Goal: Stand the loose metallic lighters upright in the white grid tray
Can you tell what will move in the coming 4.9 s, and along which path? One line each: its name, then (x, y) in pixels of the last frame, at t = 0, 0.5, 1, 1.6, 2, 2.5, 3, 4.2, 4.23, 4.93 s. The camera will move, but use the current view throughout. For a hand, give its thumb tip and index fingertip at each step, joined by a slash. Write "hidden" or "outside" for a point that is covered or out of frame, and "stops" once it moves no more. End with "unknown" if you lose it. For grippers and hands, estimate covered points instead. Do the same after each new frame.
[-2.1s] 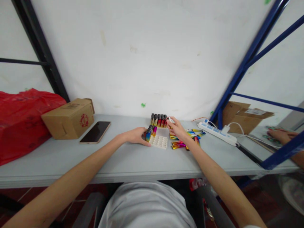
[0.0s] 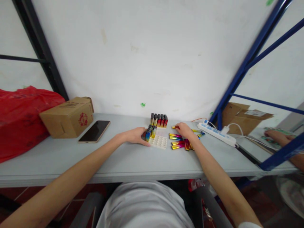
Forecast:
red and gold metallic lighter: (176, 127) (175, 120) (172, 126) (169, 130) (168, 127) (168, 127) (158, 134) (153, 133) stops
right hand: (176, 128)/(174, 128) (172, 120)/(173, 119) (168, 121)/(168, 129) (163, 126)/(164, 131) (162, 123)/(168, 131) (163, 124)/(167, 131) (154, 128)/(160, 135) (184, 129)/(188, 128) (184, 129)/(188, 128) (184, 133)/(179, 126)

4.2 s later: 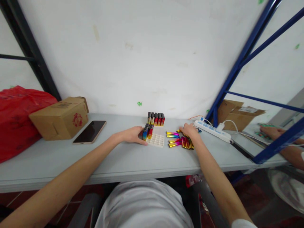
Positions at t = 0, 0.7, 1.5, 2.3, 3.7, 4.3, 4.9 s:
blue and gold metallic lighter: hidden (178, 127) (168, 123) (162, 128) (153, 133) (150, 133) (149, 134)
right hand: (181, 128)/(185, 126) (181, 131)/(176, 124) (168, 119)/(167, 118) (154, 126)/(160, 133) (151, 130)/(156, 136) (145, 138)/(155, 142) (174, 116)/(174, 126)

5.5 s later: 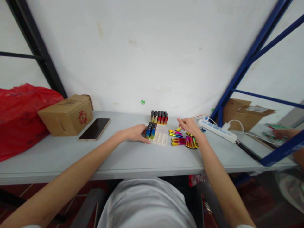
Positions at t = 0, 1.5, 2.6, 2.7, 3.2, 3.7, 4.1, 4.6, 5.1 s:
magenta and gold metallic lighter: (176, 134) (166, 124) (156, 133) (154, 134) (153, 135) stops
gold metallic lighter: hidden hidden hidden hidden (179, 128) (179, 128) (179, 128) (178, 128) (170, 122)
right hand: (177, 120)/(179, 128) (160, 120)/(165, 129) (153, 131)/(160, 137) (151, 132)/(158, 137) (149, 133)/(156, 137) (148, 135)/(154, 136) (154, 130)/(161, 136) (177, 125)/(182, 126) (167, 118)/(168, 121)

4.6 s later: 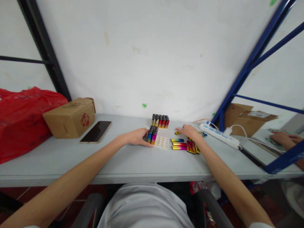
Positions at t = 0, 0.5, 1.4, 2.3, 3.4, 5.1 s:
gold metallic lighter: (179, 132) (172, 126) (170, 126) (169, 128) (160, 134) (159, 134)
right hand: (178, 128)/(183, 130) (168, 122)/(169, 125) (164, 124)/(170, 131) (162, 126)/(169, 133) (157, 132)/(161, 137) (187, 131)/(190, 130)

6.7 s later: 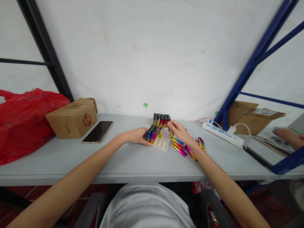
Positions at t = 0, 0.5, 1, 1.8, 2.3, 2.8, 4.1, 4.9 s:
blue and gold metallic lighter: (171, 130) (161, 133) (160, 134) (160, 134) (160, 134) (160, 134) hidden hidden
magenta and gold metallic lighter: (191, 153) (191, 153) (191, 153) (189, 149) (183, 130) (174, 126) (160, 135) (159, 135)
right hand: (167, 124)/(167, 127) (160, 131)/(164, 134) (171, 125)/(172, 131) (187, 149)/(190, 149) (179, 129)/(181, 129) (167, 121)/(173, 130) (158, 130)/(164, 136) (193, 129)/(192, 131)

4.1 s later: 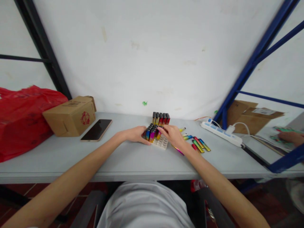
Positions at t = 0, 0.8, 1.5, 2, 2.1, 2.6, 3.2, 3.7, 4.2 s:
blue and gold metallic lighter: (204, 144) (204, 144) (203, 138) (167, 118) (166, 123) (172, 127) (161, 136) (157, 136) (157, 135)
right hand: (157, 128)/(163, 135) (192, 128)/(191, 130) (200, 135)/(201, 137) (162, 118)/(165, 123) (160, 120)/(166, 127) (165, 124)/(170, 131) (158, 130)/(165, 137) (155, 133)/(163, 142) (187, 125)/(186, 126)

